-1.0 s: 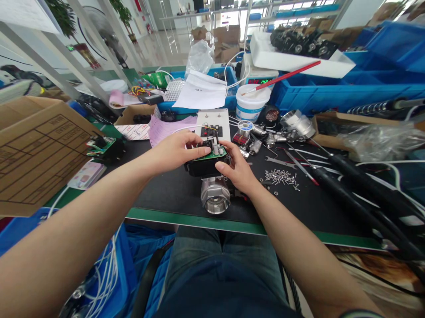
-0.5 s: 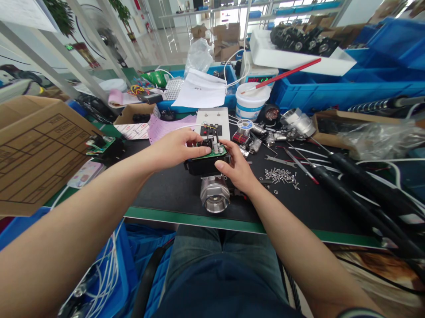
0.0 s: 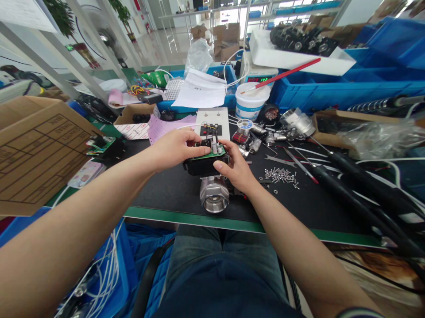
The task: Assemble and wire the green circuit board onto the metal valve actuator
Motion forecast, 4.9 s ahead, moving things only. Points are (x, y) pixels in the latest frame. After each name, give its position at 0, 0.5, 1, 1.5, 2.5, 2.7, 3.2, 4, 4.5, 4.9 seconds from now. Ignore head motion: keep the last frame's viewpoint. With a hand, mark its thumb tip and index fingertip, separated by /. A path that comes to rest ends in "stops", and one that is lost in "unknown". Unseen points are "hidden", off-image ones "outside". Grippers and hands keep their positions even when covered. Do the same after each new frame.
metal valve actuator with green circuit board: (207, 163) (207, 163) (206, 162) (206, 163) (206, 163) (206, 163) (209, 164) (200, 185) stops
left hand: (211, 150)/(202, 153) (208, 150)/(202, 149) (209, 149)/(204, 149) (210, 151)/(204, 152) (212, 151)/(200, 154) (211, 151)/(200, 154) (197, 166)/(189, 143) (196, 206)/(187, 158) (193, 207)/(188, 162) (197, 204)/(188, 161)
right hand: (213, 163)/(218, 142) (214, 161)/(218, 142) (214, 162)/(218, 142) (214, 162)/(218, 142) (213, 164)/(217, 142) (213, 163)/(217, 143) (214, 167)/(220, 144) (226, 112)/(224, 113) (213, 116)/(214, 113) (227, 136)/(222, 133)

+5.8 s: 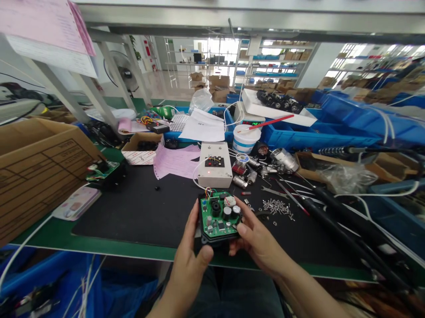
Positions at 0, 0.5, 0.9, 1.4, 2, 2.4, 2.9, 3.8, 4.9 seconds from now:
metal valve actuator with green circuit board: (219, 221) (213, 220) (212, 223) (213, 214) (213, 217) (215, 215) (212, 211) stops
cutting pliers with black and red handles: (251, 223) (251, 223) (251, 223) (252, 224) (252, 226) (270, 191) (311, 161) (250, 226) (257, 188)
left hand: (208, 237)/(197, 204) (216, 244)/(203, 196) (218, 238)/(202, 199) (209, 237)/(188, 187) (223, 233)/(190, 196) (225, 231)/(188, 194) (222, 227)/(185, 194) stops
right hand: (235, 225)/(231, 197) (221, 247)/(237, 205) (228, 249)/(236, 204) (235, 224)/(224, 187) (256, 234)/(247, 213) (276, 186)/(262, 182) (279, 191)/(259, 173) (253, 234)/(239, 213) (269, 188)/(241, 164)

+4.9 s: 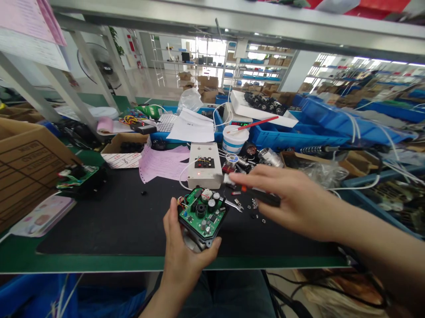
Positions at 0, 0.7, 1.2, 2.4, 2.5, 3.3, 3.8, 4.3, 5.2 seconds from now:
metal valve actuator with green circuit board: (202, 216) (197, 213) (199, 212) (204, 220) (203, 220) (202, 224) (199, 224) (203, 223) (203, 224)
cutting pliers with black and red handles: (247, 188) (238, 220) (239, 217) (241, 228) stops
left hand: (211, 228)/(171, 196) (208, 227)/(169, 196) (208, 228)/(171, 196) (186, 235)/(185, 208) (185, 238)/(178, 211) (187, 237)/(173, 203) (187, 235)/(174, 203) (187, 238)/(175, 202) (186, 239)/(174, 202)
right hand: (259, 187)/(231, 164) (240, 229)/(223, 208) (239, 227)/(226, 207) (219, 257)/(222, 194) (212, 256)/(222, 199) (233, 232)/(231, 218) (226, 213)/(226, 214) (249, 209)/(246, 212) (283, 215)/(278, 206)

